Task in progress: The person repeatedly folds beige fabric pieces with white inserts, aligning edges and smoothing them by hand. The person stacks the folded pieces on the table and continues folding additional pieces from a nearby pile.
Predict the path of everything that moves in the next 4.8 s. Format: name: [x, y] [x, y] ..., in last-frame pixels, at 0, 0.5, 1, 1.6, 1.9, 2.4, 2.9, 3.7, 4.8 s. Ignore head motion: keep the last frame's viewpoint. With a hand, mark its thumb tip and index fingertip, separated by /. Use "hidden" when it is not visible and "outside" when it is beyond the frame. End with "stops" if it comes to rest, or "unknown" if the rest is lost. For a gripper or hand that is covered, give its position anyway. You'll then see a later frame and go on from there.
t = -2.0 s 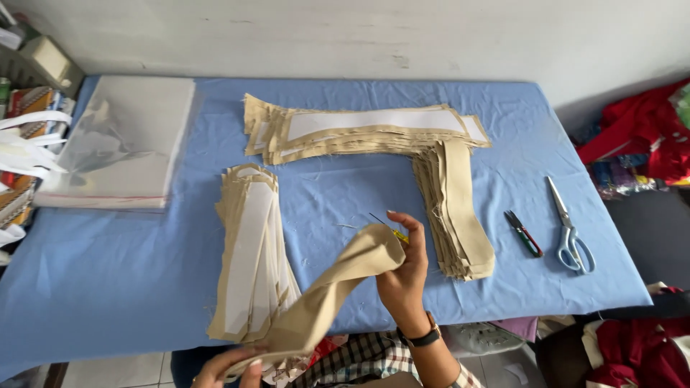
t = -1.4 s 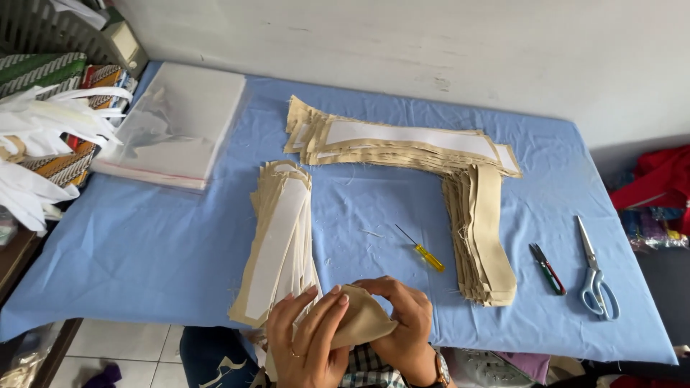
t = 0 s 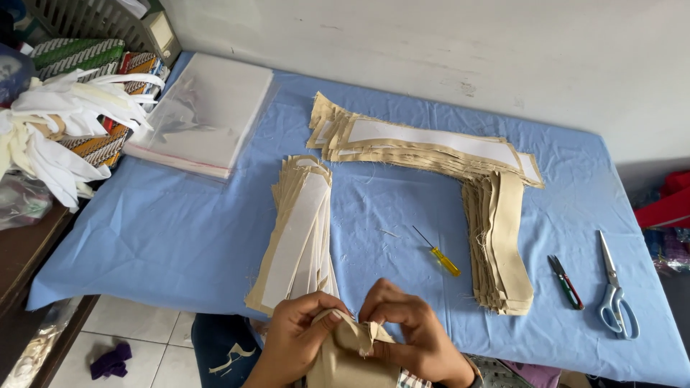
beige fabric collar piece: [349, 360] [357, 354] [351, 343] [356, 340] [352, 342] [353, 339] [351, 342] [356, 340] [352, 333]
left hand: [341, 312]/[348, 317] [345, 344]/[349, 341] [344, 304]/[348, 318] [341, 299]/[350, 316] [336, 300]/[338, 320] [336, 300]/[338, 316] [333, 299]/[353, 303] [324, 312]/[328, 301] [330, 312]/[333, 316]
right hand: [361, 348]/[365, 341] [378, 312]/[380, 326] [379, 287]/[376, 301] [374, 289]/[369, 301] [372, 295]/[367, 310] [375, 288]/[366, 309] [371, 301]/[367, 334] [375, 298]/[363, 319] [381, 292]/[378, 303]

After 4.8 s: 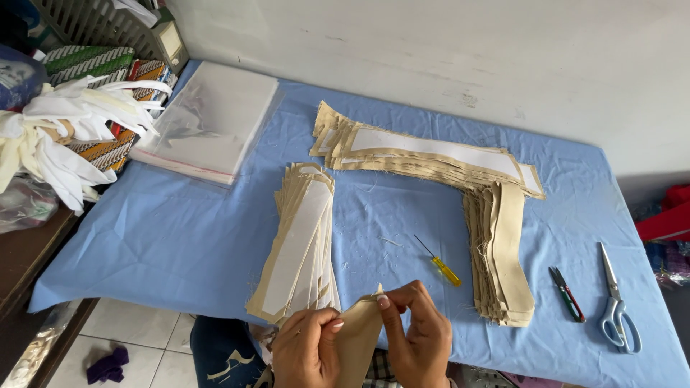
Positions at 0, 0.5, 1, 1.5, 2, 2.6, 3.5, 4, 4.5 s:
beige fabric collar piece: [356, 338] [359, 330] [355, 336] [359, 334] [360, 339] [358, 334] [338, 304] [352, 308] [356, 325]
yellow-handled screwdriver: [438, 261] [438, 261] [438, 261] [438, 261] [438, 261] [438, 261] [393, 308] [386, 311] [383, 326]
left hand: [334, 317]/[337, 321] [353, 319]/[346, 315] [340, 321]/[333, 332] [347, 322]/[344, 317] [353, 327]/[339, 342] [352, 319]/[350, 317] [325, 280]/[331, 282] [343, 287]/[347, 289] [356, 305]/[360, 304]
right hand: [385, 297]/[383, 308] [390, 293]/[384, 309] [387, 302]/[377, 301] [384, 318]/[390, 338] [383, 315]/[379, 316] [393, 293]/[385, 289] [405, 325]/[400, 318] [398, 325]/[393, 317] [392, 335]/[388, 329]

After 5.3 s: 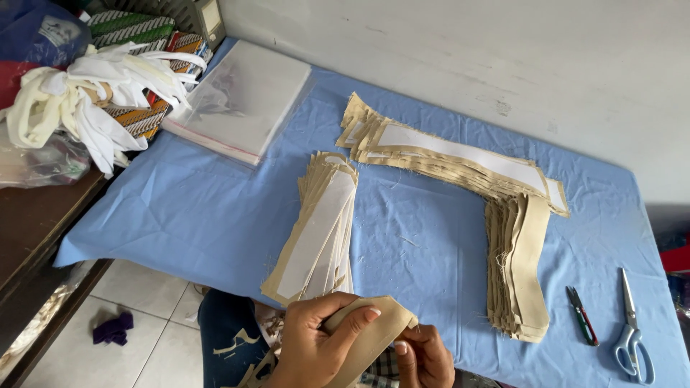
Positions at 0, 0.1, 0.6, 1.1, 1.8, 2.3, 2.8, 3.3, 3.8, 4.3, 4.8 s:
beige fabric collar piece: [372, 334] [373, 337] [370, 344] [365, 338] [362, 336] [365, 339] [369, 341] [363, 336] [352, 328] [364, 344] [381, 314]
yellow-handled screwdriver: hidden hidden hidden [400, 336] [397, 337] [394, 337] [396, 339] [393, 334] [392, 318] [430, 256] [439, 260]
left hand: [375, 309]/[365, 323] [376, 310]/[369, 319] [382, 319]/[350, 342] [368, 311]/[378, 298] [371, 312]/[374, 300] [373, 313]/[350, 340] [373, 313]/[379, 312] [368, 309]/[360, 329] [343, 295]/[326, 332] [355, 329]/[339, 339] [327, 338]/[322, 317]
right hand: [401, 342]/[398, 343] [402, 344]/[400, 345] [400, 344]/[399, 346] [407, 342]/[402, 335] [405, 346]/[400, 341] [401, 347]/[396, 341] [402, 348]/[396, 344] [401, 345]/[396, 343] [405, 322]/[398, 324] [434, 287]/[428, 270] [480, 288]/[474, 290]

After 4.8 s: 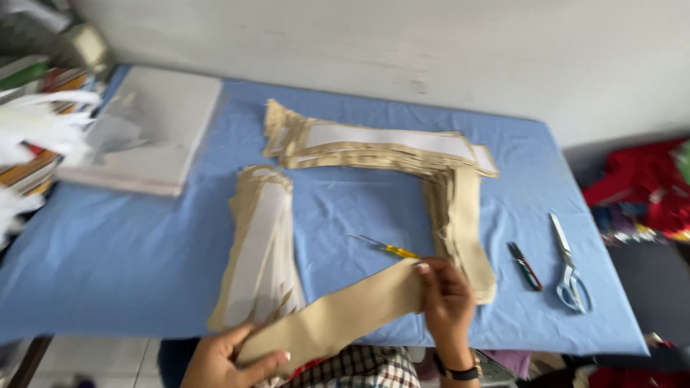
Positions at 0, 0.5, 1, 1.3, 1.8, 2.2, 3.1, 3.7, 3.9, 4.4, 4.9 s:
beige fabric collar piece: [336, 318] [339, 294] [286, 304] [285, 307] [314, 346] [294, 338] [302, 333] [307, 350] [305, 351] [312, 353] [296, 346]
yellow-handled screwdriver: [388, 248] [388, 248] [388, 248] [388, 248] [388, 248] [392, 253] [346, 326] hidden hidden hidden hidden
left hand: [287, 357]/[280, 336] [246, 323]/[254, 315] [194, 321]/[193, 323] [196, 325]/[193, 324] [322, 339]/[317, 323] [289, 327]/[292, 313] [295, 317]/[301, 298] [305, 321]/[305, 341] [296, 319]/[302, 339] [308, 323]/[294, 354] [297, 327]/[301, 310]
right hand: [425, 268]/[420, 270] [432, 258]/[426, 275] [380, 287]/[387, 287] [380, 288]/[385, 291] [349, 326]/[342, 320] [391, 257]/[393, 250] [343, 334]/[349, 327] [334, 344]/[339, 340] [333, 344]/[339, 341] [340, 344]/[347, 345] [331, 344]/[332, 341]

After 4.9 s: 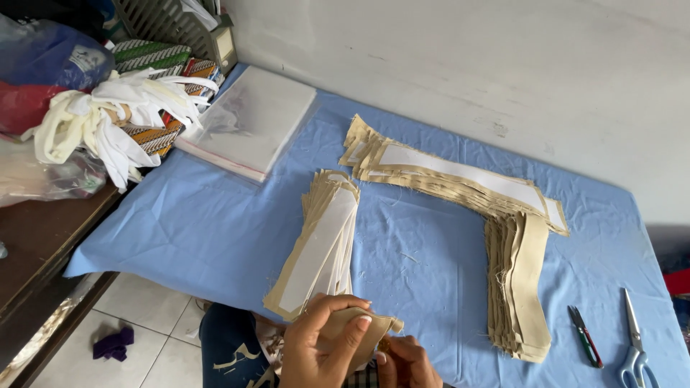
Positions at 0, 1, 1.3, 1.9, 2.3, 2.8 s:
left hand: [367, 317]/[369, 303] [378, 318]/[361, 331] [371, 312]/[368, 323] [384, 322]/[357, 344] [382, 320]/[350, 346] [385, 326]/[352, 351]

